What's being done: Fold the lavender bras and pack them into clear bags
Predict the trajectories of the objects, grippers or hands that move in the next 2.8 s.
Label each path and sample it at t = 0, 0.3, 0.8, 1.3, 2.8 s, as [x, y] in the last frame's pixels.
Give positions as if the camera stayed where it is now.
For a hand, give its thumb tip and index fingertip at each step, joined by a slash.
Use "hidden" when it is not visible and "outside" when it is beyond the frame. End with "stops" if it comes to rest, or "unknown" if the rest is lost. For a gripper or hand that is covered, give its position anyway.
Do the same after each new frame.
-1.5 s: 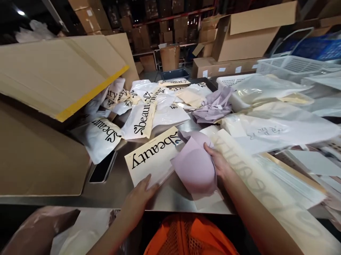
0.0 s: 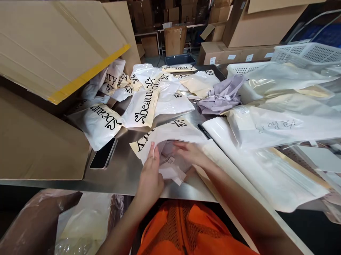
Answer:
lavender bra with tags: [172, 156] [171, 152] [170, 154] [159, 154] [149, 154]
clear and cream 'beauty' zip bag: [168, 142] [167, 146] [165, 147] [159, 148] [148, 149]
flat empty cream bag: [232, 190] [236, 184] [223, 165] [211, 176] [211, 176]
left hand: [155, 173]/[157, 145] [150, 169]/[149, 141] [151, 175]/[153, 148] [145, 172]/[142, 143] [184, 165]/[189, 178]
right hand: [175, 149]/[174, 149] [198, 186]/[200, 171] [195, 165]/[195, 162] unknown

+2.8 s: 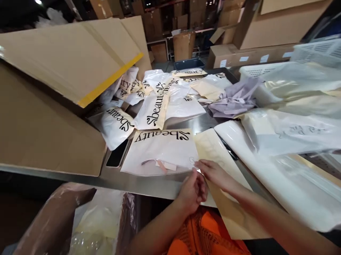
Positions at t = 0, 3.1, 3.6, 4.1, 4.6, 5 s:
'beauty' zip bag with barcode label: [153, 112] [153, 112] [153, 112] [138, 99] [162, 149] [158, 149]
flat empty cream bag: [226, 181] [224, 171] [228, 158] [227, 159] [229, 137] [222, 141]
left hand: [197, 168]/[201, 183] [177, 186]/[180, 185] [147, 153]/[147, 152] [148, 104]/[146, 104] [129, 162]/[135, 160] [169, 183]/[171, 184]
right hand: [194, 159]/[199, 171] [211, 142]/[210, 128] [206, 148]/[200, 137] [206, 197]/[202, 177] [216, 153]/[213, 149] [197, 133]/[198, 136]

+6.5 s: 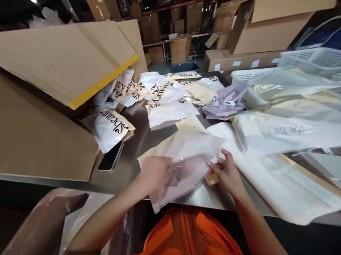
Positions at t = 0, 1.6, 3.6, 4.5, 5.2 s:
'beauty' zip bag with barcode label: [178, 161] [157, 165] [174, 159] stops
lavender bra with tags: [184, 164] [185, 146] [172, 158] [174, 159] [173, 163]
left hand: [173, 164]/[167, 173] [177, 203]/[182, 184] [81, 224]/[79, 234] [170, 171]/[171, 175] [100, 158]/[92, 155]
right hand: [207, 160]/[217, 149] [195, 173]/[184, 161] [190, 151]/[192, 148] [177, 171]/[176, 171] [266, 154]/[265, 150]

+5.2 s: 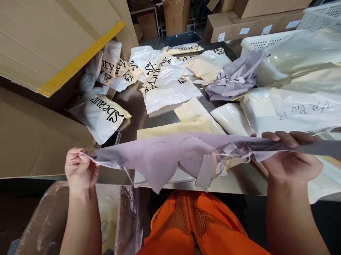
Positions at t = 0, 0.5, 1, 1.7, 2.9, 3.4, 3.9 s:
lavender bra with tags: [178, 157] [181, 158] [181, 155] [180, 155] [188, 163] [193, 163] [189, 163]
left hand: [91, 156]/[82, 152] [90, 160]/[85, 158] [164, 167]/[161, 152] [159, 167]/[157, 161] [186, 131]/[176, 143] [193, 142]/[186, 146] [178, 148]/[168, 151]
right hand: [290, 139]/[288, 134] [312, 144]/[324, 144] [215, 167]/[211, 173] [224, 162]/[224, 159] [208, 165]/[213, 175] [211, 165]/[216, 173] [218, 168]/[229, 175]

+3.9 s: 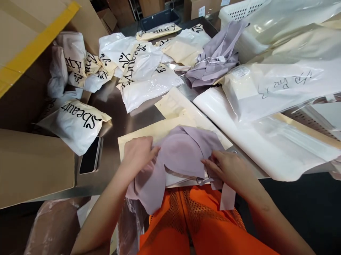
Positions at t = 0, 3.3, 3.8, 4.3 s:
lavender bra with tags: [173, 159] [114, 170] outside [176, 149]
right hand: [204, 159]/[216, 164] [277, 159]/[250, 170] [179, 144]/[157, 147] [248, 141]/[247, 137]

